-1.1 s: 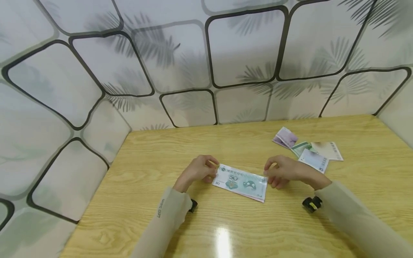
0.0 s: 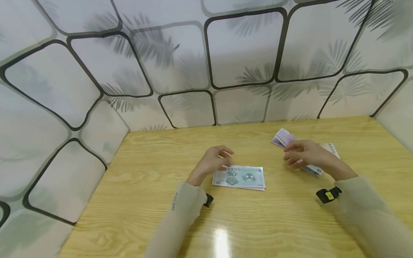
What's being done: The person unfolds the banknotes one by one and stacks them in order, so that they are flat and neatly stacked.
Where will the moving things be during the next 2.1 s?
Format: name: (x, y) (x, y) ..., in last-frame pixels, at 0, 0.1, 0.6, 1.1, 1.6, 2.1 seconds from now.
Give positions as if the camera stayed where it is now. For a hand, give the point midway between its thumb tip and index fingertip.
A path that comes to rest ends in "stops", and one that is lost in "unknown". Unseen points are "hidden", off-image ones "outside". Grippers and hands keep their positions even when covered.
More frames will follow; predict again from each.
left hand: (232, 157) (235, 156) (244, 155) (253, 156) (262, 158) (273, 159)
right hand: (284, 153) (286, 152) (297, 148) (306, 150) (316, 150) (325, 152)

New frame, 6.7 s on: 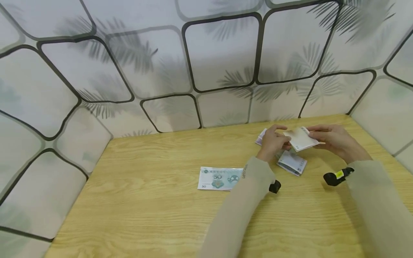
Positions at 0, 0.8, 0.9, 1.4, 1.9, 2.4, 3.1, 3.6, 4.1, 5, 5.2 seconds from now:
pale brown 20 banknote: (301, 139) (291, 143) (290, 144) (287, 147) (275, 146) (267, 144) (259, 144) (254, 143) (251, 143) (245, 147) (243, 147)
left hand: (289, 134) (286, 141) (286, 142) (282, 143) (260, 131) (246, 136) (237, 138) (230, 140) (227, 139) (220, 141) (219, 142)
right hand: (306, 132) (295, 137) (293, 137) (289, 138) (283, 142) (280, 142) (278, 144) (275, 141) (270, 139) (264, 140) (263, 140)

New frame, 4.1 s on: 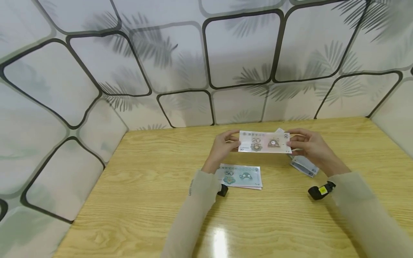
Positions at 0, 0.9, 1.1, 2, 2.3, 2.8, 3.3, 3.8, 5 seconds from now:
pale brown 20 banknote: (265, 142) (259, 145) (257, 144) (250, 148) (248, 150) (243, 155) (240, 159) (240, 161) (237, 171)
left hand: (240, 136) (234, 138) (233, 139) (226, 142) (223, 145) (220, 148) (217, 153) (216, 156) (217, 169)
right hand: (285, 138) (280, 139) (279, 139) (273, 143) (270, 145) (267, 151) (264, 154) (264, 157) (258, 170)

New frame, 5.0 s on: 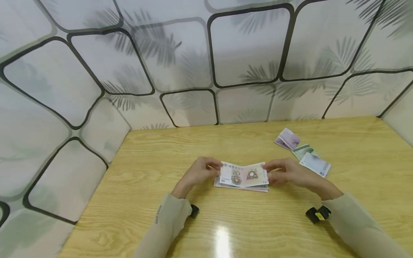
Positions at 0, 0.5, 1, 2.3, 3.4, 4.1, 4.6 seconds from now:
pale brown 20 banknote: (244, 175) (240, 175) (240, 178) (255, 180) stops
blue 10 banknote: (316, 165) (316, 165) (316, 165) (316, 165) (316, 165) (324, 168) (321, 168)
left hand: (221, 170) (219, 171) (225, 165) (275, 158) (296, 162) stops
right hand: (264, 172) (265, 177) (292, 159) (328, 155) (320, 158) (318, 158) (316, 159)

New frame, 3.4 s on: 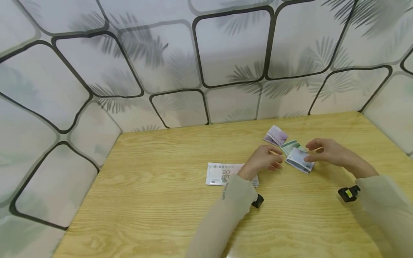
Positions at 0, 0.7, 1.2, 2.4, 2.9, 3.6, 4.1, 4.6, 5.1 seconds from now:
blue 10 banknote: (300, 161) (300, 160) (298, 160) (297, 155) (300, 155) (292, 158) (281, 153) (277, 150) (266, 148)
left hand: (283, 157) (286, 158) (284, 160) (286, 148) (294, 154) (277, 143) (262, 144) (254, 145) (244, 144)
right hand: (306, 153) (304, 153) (302, 154) (301, 151) (298, 161) (300, 162) (300, 155) (298, 151) (290, 149)

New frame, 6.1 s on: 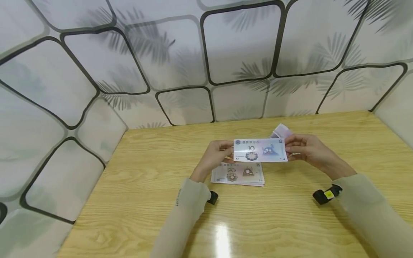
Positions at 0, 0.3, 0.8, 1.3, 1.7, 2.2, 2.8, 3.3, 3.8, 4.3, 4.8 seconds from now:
blue 10 banknote: (260, 150) (259, 150) (254, 151) (249, 152) (244, 157) (239, 160) (237, 166) (236, 171) (241, 171) stops
left hand: (235, 147) (234, 148) (229, 148) (227, 149) (220, 148) (218, 153) (219, 159) (217, 163) (221, 159) (232, 151) (245, 146)
right hand: (284, 147) (282, 148) (278, 148) (275, 150) (269, 152) (260, 155) (256, 160) (255, 165) (264, 161) (282, 152) (289, 140)

